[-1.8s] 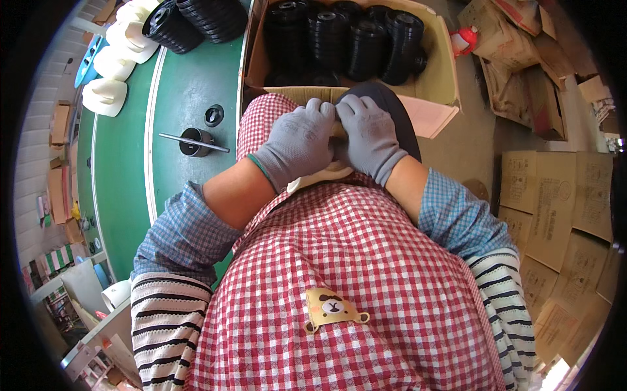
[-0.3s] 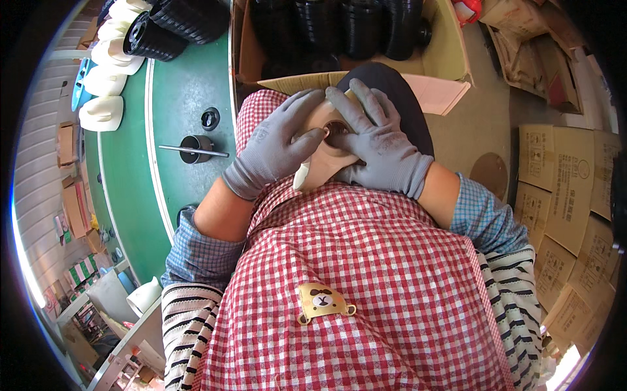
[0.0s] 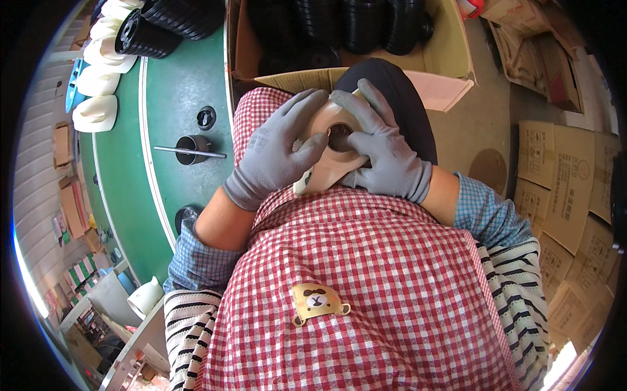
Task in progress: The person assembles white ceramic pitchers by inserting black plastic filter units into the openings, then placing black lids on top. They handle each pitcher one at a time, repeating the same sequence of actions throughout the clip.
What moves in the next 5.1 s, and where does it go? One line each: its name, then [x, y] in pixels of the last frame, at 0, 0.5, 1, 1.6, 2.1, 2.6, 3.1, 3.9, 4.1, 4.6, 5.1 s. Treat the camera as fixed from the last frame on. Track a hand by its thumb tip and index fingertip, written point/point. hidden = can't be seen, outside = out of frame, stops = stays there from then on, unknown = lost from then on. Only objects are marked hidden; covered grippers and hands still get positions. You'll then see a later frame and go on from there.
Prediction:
white pitcher: [331, 145] [340, 141] [335, 144] [318, 122] [110, 146] [114, 108] [77, 119] stops
tall stack of black plastic bases: [363, 25] [363, 25] [363, 25] [363, 25] [363, 25] [363, 25] [363, 25] [411, 35] [413, 27] [435, 3] [122, 11]
left hand: [322, 142]/[317, 94] [336, 129]/[335, 89] [330, 116]/[329, 90] [296, 176]/[292, 137] [115, 171]/[121, 153] [107, 114]/[113, 118] outside [412, 36]/[412, 28] [417, 28]/[416, 18] [445, 1]/outside unknown
right hand: [342, 171]/[345, 148] [342, 127]/[350, 72] [332, 116]/[341, 78] [348, 53]/[337, 51] [337, 40]/[329, 43] [524, 90]/[516, 87] [444, 63]/[442, 70] [396, 66]/[398, 72] [399, 64]/[401, 69] [429, 38]/[426, 41] [201, 37]/[187, 13]

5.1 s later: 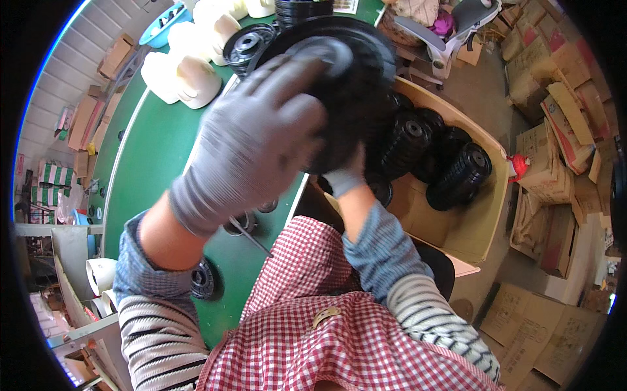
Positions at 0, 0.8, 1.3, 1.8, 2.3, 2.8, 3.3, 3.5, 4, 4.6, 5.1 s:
tall stack of black plastic bases: [333, 93] [238, 117] [254, 109] [255, 126] stops
short stack of black plastic bases: hidden hidden [235, 74] [208, 76] [202, 152] [213, 165] [216, 170] stops
white pitcher: [117, 301] [117, 301] [117, 301] [117, 301] [117, 301] [117, 301] [110, 303] [113, 298] [99, 325] [269, 280] [225, 285]
round black plastic base: hidden hidden hidden [182, 60] [187, 143] [197, 165] stops
left hand: [317, 138]/[315, 119] [224, 109]/[224, 86] [203, 66]/[222, 65] [177, 90]/[184, 65] [179, 159]/[187, 145] [186, 163]/[195, 154] [122, 286]/[115, 300] [122, 283]/[117, 288] [144, 287]/[133, 289] [251, 291]/[265, 272] [216, 258]/[226, 239]
right hand: [329, 128]/[334, 106] [238, 68]/[240, 42] [258, 42]/[280, 28] [225, 72]/[265, 20] [203, 153]/[233, 130] [229, 162]/[240, 141] [314, 197]/[301, 184] [351, 220]/[333, 204] [145, 288]/[161, 207] [247, 310]/[234, 241] [196, 258]/[190, 242]

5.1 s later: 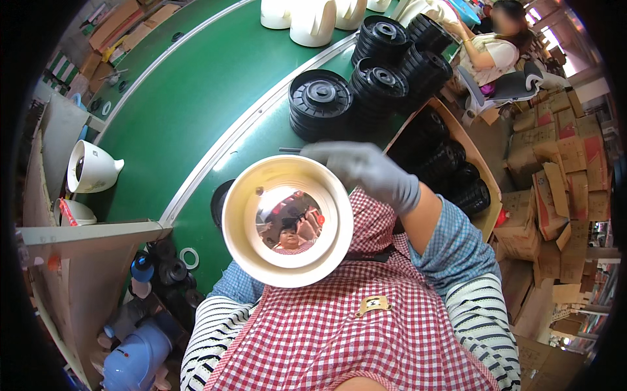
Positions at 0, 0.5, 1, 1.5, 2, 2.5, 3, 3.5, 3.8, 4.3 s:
white pitcher: [287, 221] [262, 209] [326, 198] [373, 219] [393, 229] [410, 236] [437, 245] [435, 256] [441, 250] [440, 238]
round black plastic base: [321, 94] [324, 100] [395, 302] [463, 280] [458, 250] [460, 250] [470, 262] [475, 275] [478, 270] hidden
left hand: [277, 191]/[291, 176] [264, 190]/[277, 175] [303, 188]/[319, 171] [341, 199]/[351, 174] [359, 191]/[387, 193] [358, 178]/[392, 198] [358, 155]/[405, 190] [371, 167]/[411, 206] [353, 161]/[401, 192] [443, 200]/[436, 187]
right hand: [328, 165]/[307, 152] [354, 94]/[356, 103] [427, 324]/[404, 297] [474, 307]/[448, 249] [443, 294]/[473, 230] [436, 296]/[470, 234] [441, 311]/[493, 245] [471, 286]/[491, 233] [453, 307]/[502, 254] [485, 254]/[490, 222]

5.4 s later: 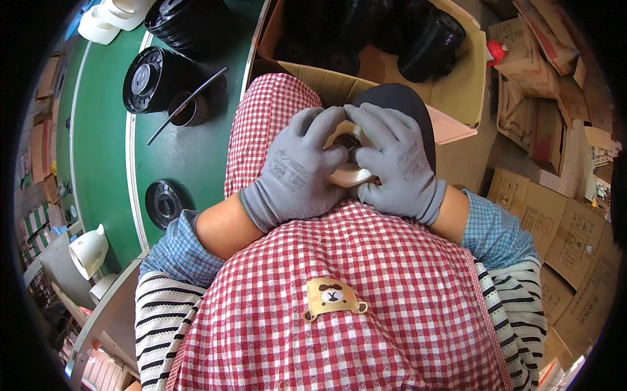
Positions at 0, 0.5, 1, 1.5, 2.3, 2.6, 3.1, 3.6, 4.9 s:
white pitcher: [348, 156] [350, 166] [349, 159] [352, 133] [358, 159] [349, 165] [343, 161] [348, 157] [346, 191]
left hand: [343, 181]/[347, 153] [344, 193]/[343, 162] [330, 149]/[324, 103] [310, 199]/[290, 144] [348, 132]/[355, 93] [346, 137]/[338, 104] [317, 145]/[330, 101] [343, 151]/[337, 102] [310, 187]/[312, 149]
right hand: [358, 180]/[363, 158] [364, 188]/[363, 165] [369, 130]/[361, 101] [413, 119]/[404, 97] [364, 137]/[371, 101] [354, 134]/[361, 102] [372, 129]/[355, 89] [401, 160]/[387, 110] [373, 218]/[353, 131]

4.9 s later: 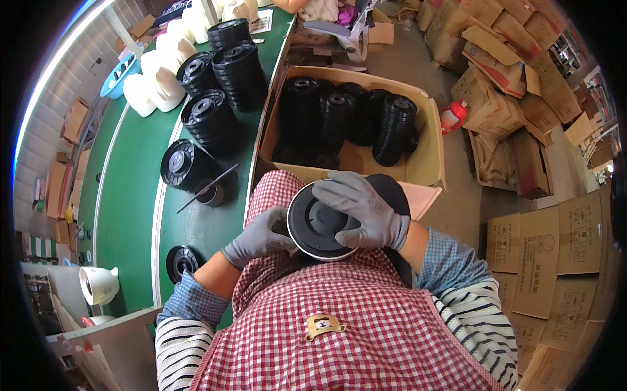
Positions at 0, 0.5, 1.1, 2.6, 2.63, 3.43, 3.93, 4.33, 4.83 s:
white pitcher: [318, 235] [301, 229] [287, 222] [124, 135] [124, 130] [135, 120] stops
round black plastic base: [324, 220] [322, 200] [319, 181] hidden hidden hidden hidden hidden hidden
white pitcher: [99, 284] [99, 284] [99, 284] [99, 284] [99, 284] [95, 270] [89, 234] [217, 198] [206, 245]
left hand: [297, 243]/[298, 219] [340, 166]/[333, 169] [361, 167]/[350, 167] [107, 163]/[113, 156] [113, 152]/[116, 148] [94, 263]/[83, 277] [109, 246]/[99, 247] [194, 251]/[172, 231] [189, 243]/[191, 219]
right hand: [336, 246]/[317, 192] [313, 243]/[281, 210] [295, 227]/[270, 201] [282, 136]/[273, 118] [288, 144]/[280, 127] [328, 169]/[323, 158] [205, 166]/[195, 141] [215, 174]/[213, 164] [191, 213]/[186, 203]

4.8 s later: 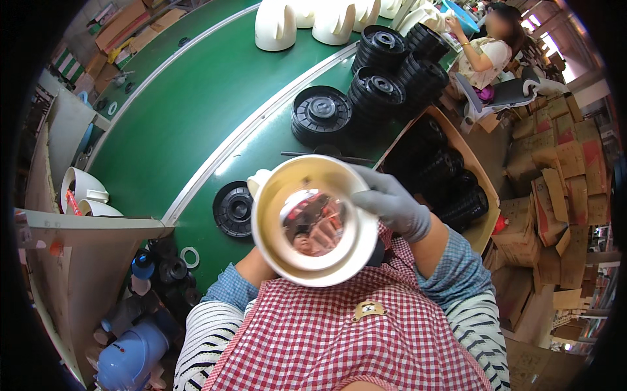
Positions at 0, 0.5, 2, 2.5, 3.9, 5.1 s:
white pitcher: [313, 221] [259, 215] [371, 229] [382, 235] [419, 234] [418, 252]
round black plastic base: [322, 109] [326, 113] [443, 244] [447, 251] [461, 249] hidden
left hand: [282, 200]/[295, 175] [241, 197]/[255, 176] [347, 200]/[370, 197] [369, 206]/[391, 205] [369, 201]/[387, 194] [410, 220]/[416, 207]
right hand: [358, 197]/[333, 170] [350, 118]/[351, 130] [430, 286]/[445, 217] [426, 299]/[447, 232] [436, 252]/[465, 210] [481, 248]/[485, 220]

